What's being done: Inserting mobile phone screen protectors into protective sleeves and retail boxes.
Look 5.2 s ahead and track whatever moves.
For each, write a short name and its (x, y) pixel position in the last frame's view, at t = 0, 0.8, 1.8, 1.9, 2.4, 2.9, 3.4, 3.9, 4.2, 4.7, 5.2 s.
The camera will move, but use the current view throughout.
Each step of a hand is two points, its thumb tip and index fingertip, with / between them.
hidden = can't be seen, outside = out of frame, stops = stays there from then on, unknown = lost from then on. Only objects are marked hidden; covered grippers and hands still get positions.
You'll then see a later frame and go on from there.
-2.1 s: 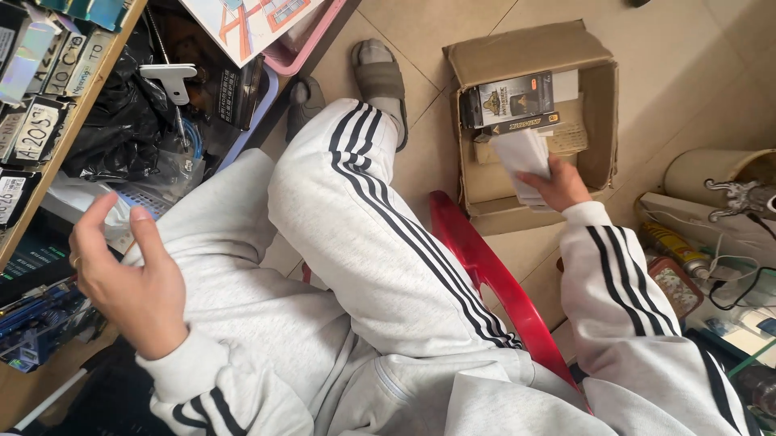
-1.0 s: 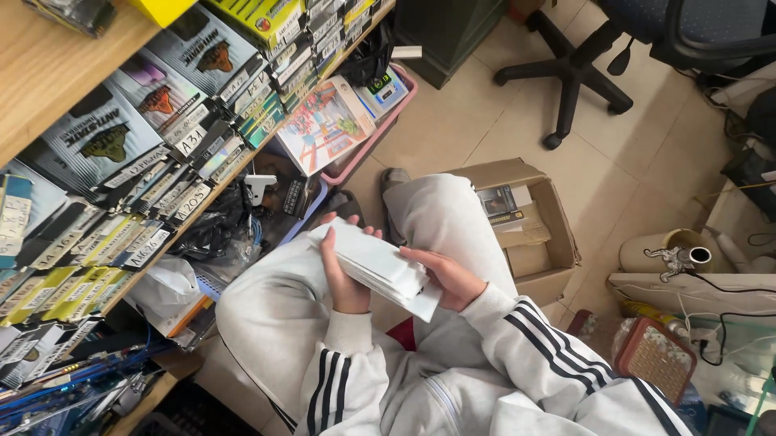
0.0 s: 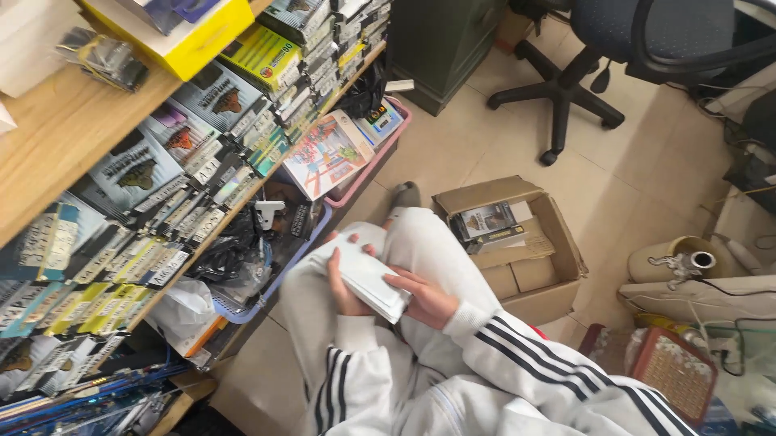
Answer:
stack of white sleeved screen protectors: (366, 277) (385, 271) (412, 270) (412, 271) (377, 264) (374, 243) (396, 221) (394, 220) (401, 205) (404, 208) (403, 222)
left hand: (325, 245)/(344, 233) (362, 235)/(382, 217) (404, 253)/(374, 227) (403, 253)/(386, 232) (397, 261)/(369, 236) (394, 249)/(382, 224) (424, 226)/(395, 207) (404, 218)/(396, 211) (408, 198)/(398, 193) (417, 203)/(398, 188) (412, 216)/(409, 208)
right hand: (387, 275)/(379, 267) (403, 287)/(396, 280) (429, 288)/(411, 276) (428, 290)/(410, 285) (418, 292)/(399, 306) (517, 204)/(506, 204) (484, 238)/(493, 218) (481, 234)/(498, 208) (490, 244)/(500, 220) (489, 252)/(495, 232) (494, 247)/(497, 238)

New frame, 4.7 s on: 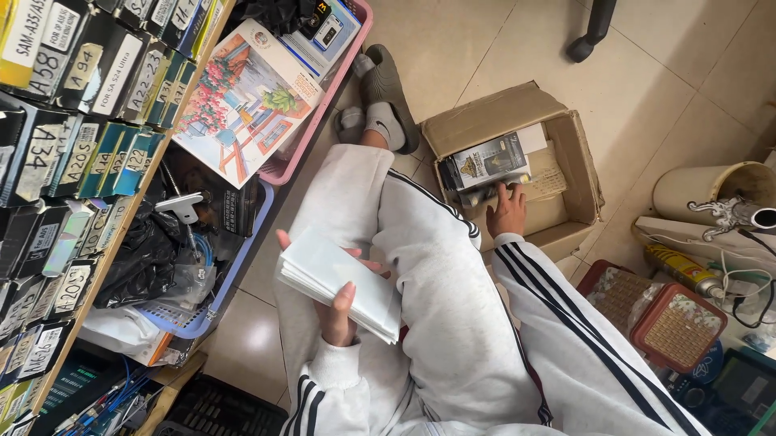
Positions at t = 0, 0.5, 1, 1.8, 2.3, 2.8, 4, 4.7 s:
stack of white sleeved screen protectors: (339, 286) (346, 288) (327, 326) (292, 346) (312, 334) (324, 320) (334, 295) (328, 335)
black anti-static screen protector retail box: (493, 190) (504, 197) (539, 205) (472, 250) (642, 304) (513, 238) (483, 244) (483, 244)
single white sleeved screen protector: hidden hidden (490, 241) (490, 241) (490, 241) (490, 241) (525, 193) outside
left hand: (356, 283)/(330, 239) (357, 285)/(356, 253) (326, 313)/(316, 266) (253, 337)/(252, 299) (279, 318)/(284, 277) (293, 301)/(302, 253) (303, 275)/(320, 226) (309, 323)/(299, 264)
right hand: (489, 212)/(497, 188) (495, 209)/(500, 197) (533, 222)/(551, 220) (481, 242)/(487, 214) (680, 293)/(656, 215) (503, 250)/(523, 213) (530, 197)/(534, 199) (466, 363)/(478, 367)

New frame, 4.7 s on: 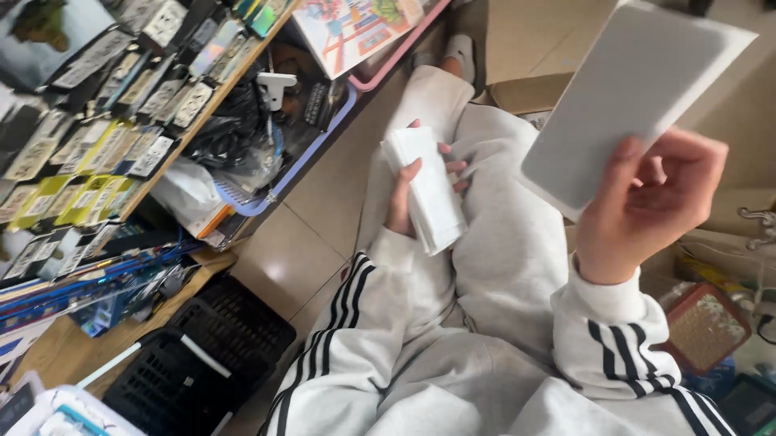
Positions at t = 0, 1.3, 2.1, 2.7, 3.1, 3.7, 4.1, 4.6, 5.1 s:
stack of white sleeved screen protectors: (424, 188) (479, 147) (481, 144) (449, 190) (375, 210) (251, 268) (287, 235) (287, 231) (284, 223)
black anti-static screen protector retail box: (562, 172) (562, 172) (562, 172) (563, 176) (563, 179) (112, 354) (239, 294) (262, 297) (265, 298)
left hand: (419, 164)/(415, 122) (493, 122)/(489, 114) (494, 114)/(488, 111) (464, 141)/(469, 142) (364, 161)/(385, 157) (198, 272)/(176, 221) (251, 228)/(231, 184) (282, 236)/(234, 186) (289, 231)/(225, 198)
right hand: (613, 141)/(627, 141) (576, 164)/(577, 170) (544, 180)/(558, 172) (541, 200)/(563, 173) (551, 182)/(584, 160) (375, 239)/(377, 151) (372, 266)/(359, 181) (382, 278)/(352, 191) (380, 269)/(358, 179)

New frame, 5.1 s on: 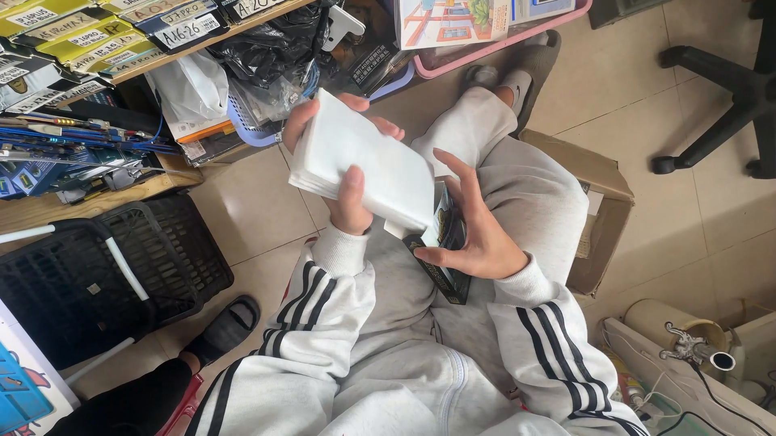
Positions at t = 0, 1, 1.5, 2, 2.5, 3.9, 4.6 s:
stack of white sleeved screen protectors: (364, 163) (362, 165) (370, 170) (385, 158) (378, 159) (392, 154) (393, 154)
black anti-static screen protector retail box: (444, 246) (452, 241) (424, 245) (438, 243) (433, 241) (455, 239) (433, 243)
left hand: (367, 175)/(312, 104) (341, 162)/(312, 88) (366, 181)/(338, 92) (416, 185)/(349, 79) (410, 198)/(347, 85) (411, 167)/(370, 89) (418, 170)/(380, 76)
right hand: (417, 255)/(437, 154) (415, 260)/(433, 161) (413, 265)/(427, 166) (417, 257)/(436, 161) (414, 261)/(432, 161) (425, 251)/(435, 158) (408, 258)/(431, 154)

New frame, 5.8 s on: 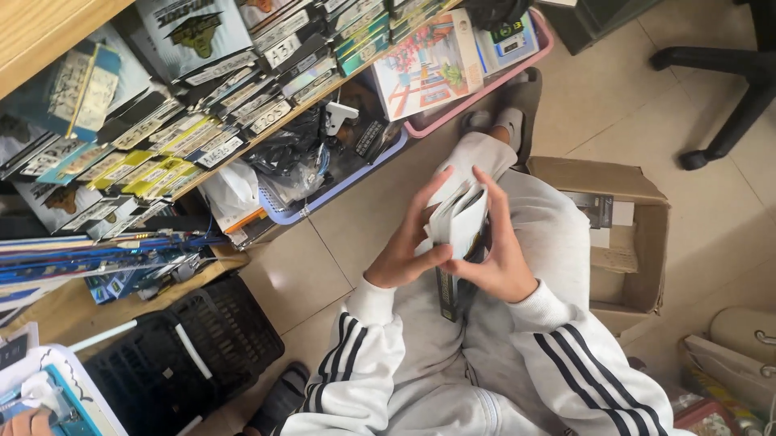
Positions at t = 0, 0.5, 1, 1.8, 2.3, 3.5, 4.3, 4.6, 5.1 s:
stack of white sleeved screen protectors: (457, 216) (496, 189) (490, 199) (463, 201) (467, 204) hidden hidden hidden hidden
black anti-static screen protector retail box: (457, 266) (471, 238) (469, 245) (461, 246) (465, 244) (463, 252) stops
left hand: (454, 250)/(453, 184) (467, 275)/(475, 243) (476, 280)/(481, 251) (468, 271)/(466, 237) (464, 243)/(465, 217) (453, 219)/(465, 205) (450, 209)/(457, 192) (451, 214)/(459, 208) (447, 209)/(458, 207)
right hand: (440, 260)/(482, 166) (458, 233)/(530, 158) (465, 232)/(499, 178) (458, 234)/(462, 204) (492, 208)/(507, 171) (480, 210)/(474, 211) (474, 217)/(475, 211) (474, 216)/(475, 213) (467, 221)/(471, 205)

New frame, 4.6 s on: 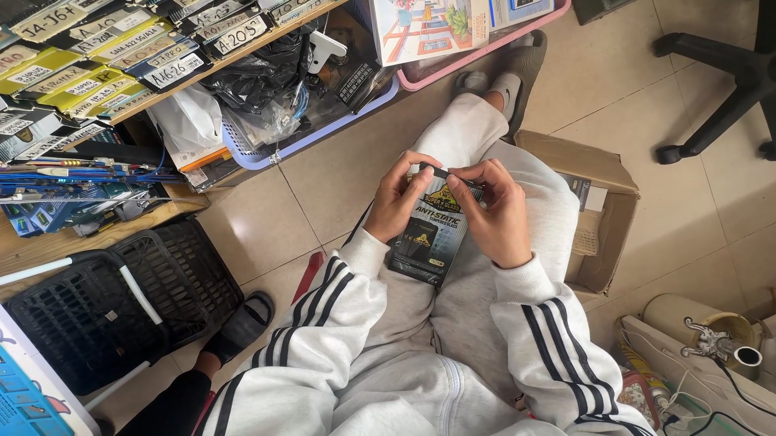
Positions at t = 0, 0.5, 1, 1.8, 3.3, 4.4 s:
black anti-static screen protector retail box: (432, 226) (432, 228) (432, 230) (418, 184) (470, 164) (671, 172)
left hand: (426, 177)/(436, 172) (422, 171)/(435, 171) (422, 174)/(432, 174) (383, 135)/(391, 131) (452, 185)/(450, 163) (503, 194)/(507, 167)
right hand: (450, 181)/(452, 178) (441, 186)/(448, 169) (439, 186)/(447, 178) (454, 173)/(474, 136) (550, 149)/(512, 139) (704, 193)/(679, 180)

